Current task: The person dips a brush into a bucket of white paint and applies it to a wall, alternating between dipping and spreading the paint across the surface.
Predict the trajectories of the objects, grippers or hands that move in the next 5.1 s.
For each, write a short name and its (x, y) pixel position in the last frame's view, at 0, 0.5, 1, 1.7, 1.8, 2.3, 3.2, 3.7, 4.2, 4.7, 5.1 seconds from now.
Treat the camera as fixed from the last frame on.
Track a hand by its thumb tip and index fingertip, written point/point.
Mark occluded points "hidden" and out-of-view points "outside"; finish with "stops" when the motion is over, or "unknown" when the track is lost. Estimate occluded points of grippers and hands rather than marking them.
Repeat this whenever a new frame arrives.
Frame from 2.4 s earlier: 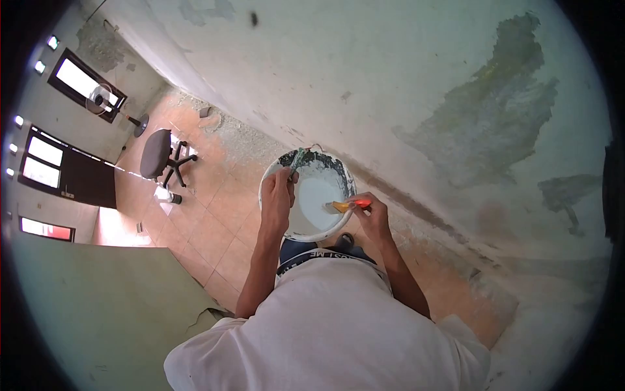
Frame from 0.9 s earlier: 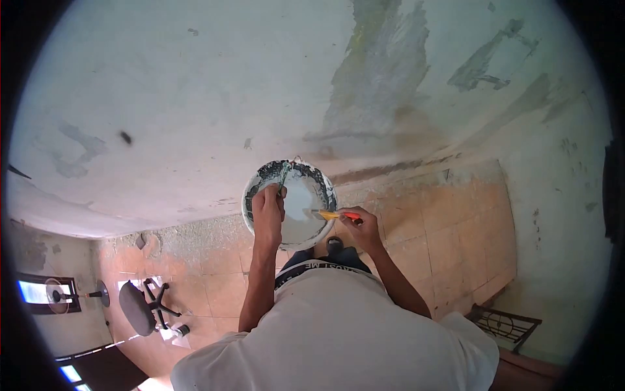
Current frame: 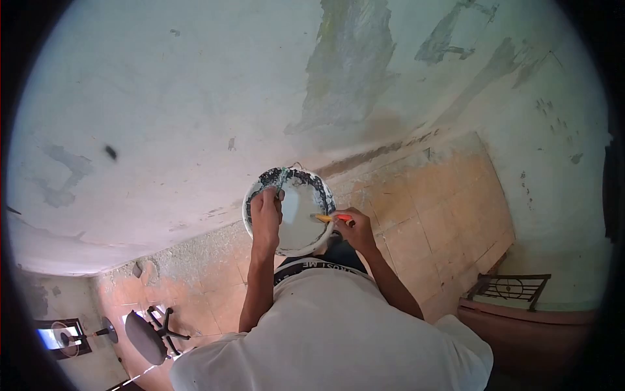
white paint bucket: (290, 211) (291, 209) (309, 213) (314, 211) (317, 213) (311, 212) (309, 210) (312, 205) (320, 199) (318, 201) (312, 198)
paintbrush with yellow and orange handle: (329, 218) (329, 214) (377, 132) (411, 50) (415, 50) (412, 60) (440, 19) (402, 61) (381, 99) (382, 80) (369, 55)
left hand: (272, 188)/(283, 200) (275, 188)/(286, 201) (282, 190)/(297, 203) (286, 196)/(302, 203) (290, 196)/(306, 204) (290, 199)/(306, 207) (287, 195)/(303, 203) (285, 195)/(302, 203) (279, 185)/(293, 191) (276, 190)/(289, 198) (270, 184)/(282, 194)
right hand: (336, 218)/(334, 214) (342, 208)/(339, 207) (404, 136)/(391, 135) (420, 63)/(418, 46) (428, 63)/(424, 45) (421, 78)/(418, 62) (443, 45)/(444, 28) (409, 78)/(409, 63) (383, 109)/(382, 97) (380, 94)/(382, 82) (370, 77)/(372, 62)

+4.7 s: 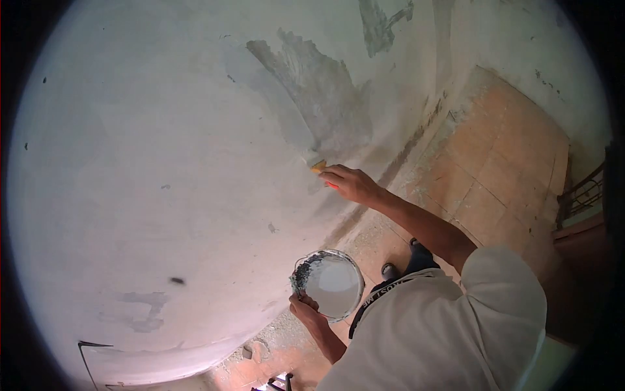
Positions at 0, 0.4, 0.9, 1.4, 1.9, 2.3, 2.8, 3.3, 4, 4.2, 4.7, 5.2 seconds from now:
white paint bucket: (328, 285) (321, 286) (324, 287) (325, 284) (325, 282) (324, 283) (323, 282) (323, 282) (323, 281) (323, 281) (321, 282) (315, 287)
paintbrush with yellow and orange handle: (319, 168) (290, 164) (305, 159) (322, 175) (337, 194) (348, 204) (328, 192) (336, 177) (323, 184) (339, 165) (314, 171) (330, 180)
right hand: (327, 181)/(319, 172) (304, 181)/(294, 172) (319, 183)/(308, 173) (336, 193)/(327, 184) (343, 202)/(337, 192) (355, 209)/(349, 205) (334, 197)/(332, 188) (343, 182)/(339, 178) (333, 187)/(328, 184) (344, 174)/(342, 165) (325, 176)/(320, 170) (337, 185)/(329, 177)

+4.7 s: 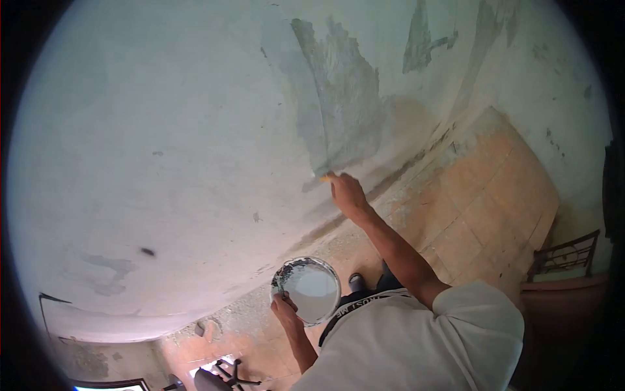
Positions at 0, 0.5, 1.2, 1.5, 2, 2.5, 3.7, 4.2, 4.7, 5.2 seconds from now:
paintbrush with yellow and orange handle: (325, 179) (337, 192) (332, 80) (317, 91) (337, 153) (335, 114) (338, 184) (324, 184) (321, 213) (338, 200)
right hand: (335, 187)/(331, 179) (343, 199)/(337, 188) (345, 88)/(330, 66) (331, 83)/(317, 64) (344, 150)/(340, 141) (346, 128)/(339, 112) (342, 196)/(339, 186) (331, 196)/(326, 183) (325, 215)/(321, 206) (348, 220)/(343, 204)

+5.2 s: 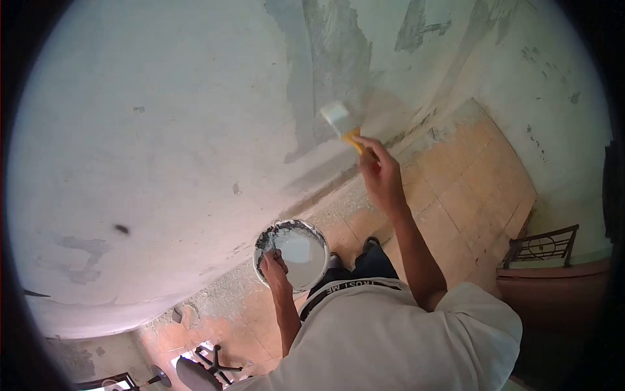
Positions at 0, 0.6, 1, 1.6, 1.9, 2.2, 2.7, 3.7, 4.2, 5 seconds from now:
white paint bucket: (291, 256) (282, 275) (273, 266) (271, 266) (274, 269) (277, 265) (275, 263) stops
paintbrush with yellow and orange handle: (351, 136) (305, 275) (296, 263) (286, 250) (306, 260) (312, 268) (308, 268) (297, 255) (300, 254) (321, 246)
left hand: (269, 249)/(280, 255) (265, 264)/(270, 281) (263, 248)/(268, 261) (262, 248)/(268, 260) (262, 251)/(275, 260) (268, 247)/(278, 255) (266, 248)/(275, 256) (273, 248)/(280, 255) stops
right hand: (361, 157)/(356, 141) (301, 271)/(309, 269) (275, 254)/(284, 251) (281, 255)/(290, 252) (309, 259)/(314, 257) (318, 269)/(319, 265) (311, 268)/(311, 264) (298, 257)/(298, 253) (299, 255)/(302, 252) (339, 233)/(331, 243)

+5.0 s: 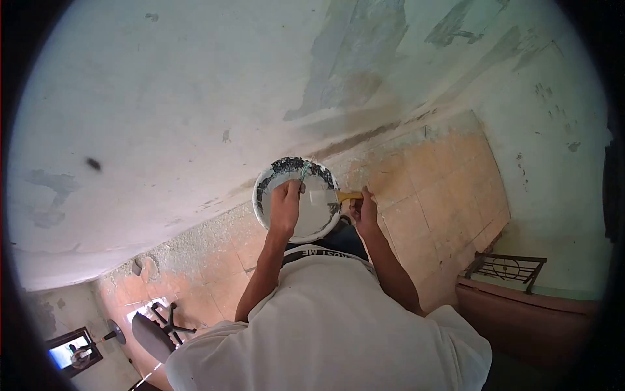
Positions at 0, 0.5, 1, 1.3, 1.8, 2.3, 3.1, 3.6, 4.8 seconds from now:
white paint bucket: (297, 199) (311, 201) (343, 192) (343, 184) (327, 178) (322, 180) (315, 176) (314, 176) (321, 176)
paintbrush with yellow and orange handle: (340, 196) (358, 167) outside outside outside (375, 66) (378, 26) (352, 81) (378, 38)
left hand: (296, 182)/(301, 196) (296, 180)/(306, 195) (318, 172)/(333, 180) (314, 167)/(328, 173) (302, 165)/(318, 172) (304, 170)/(316, 181) (301, 170)/(312, 182) (299, 171)/(310, 183) (296, 166)/(307, 175)
right hand: (364, 186)/(352, 195) (386, 162)/(376, 167) (515, 4)/outside outside outside (384, 70)/(378, 57) (381, 41)/(379, 26) (359, 89)/(353, 79) (388, 50)/(384, 37)

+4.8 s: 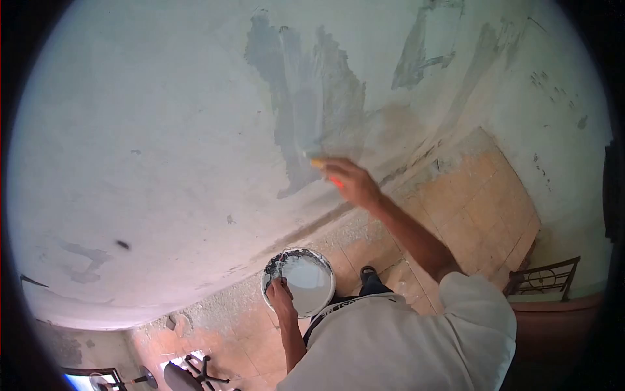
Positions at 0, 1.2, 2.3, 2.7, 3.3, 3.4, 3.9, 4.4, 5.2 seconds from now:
paintbrush with yellow and orange handle: (318, 164) (312, 75) (298, 139) (336, 201) (323, 199) (325, 196) (329, 209) (300, 160) (309, 188)
left hand: (276, 277)/(286, 283) (276, 277)/(288, 283) (276, 276)/(288, 283) (281, 281)/(292, 288) stops
right hand: (332, 172)/(322, 164) (328, 113)/(320, 109) (307, 153)/(297, 148) (346, 201)/(342, 203) (330, 208)/(329, 213) (330, 204)/(329, 211) (328, 207)/(331, 219) (305, 169)/(307, 186) (313, 189)/(315, 202)

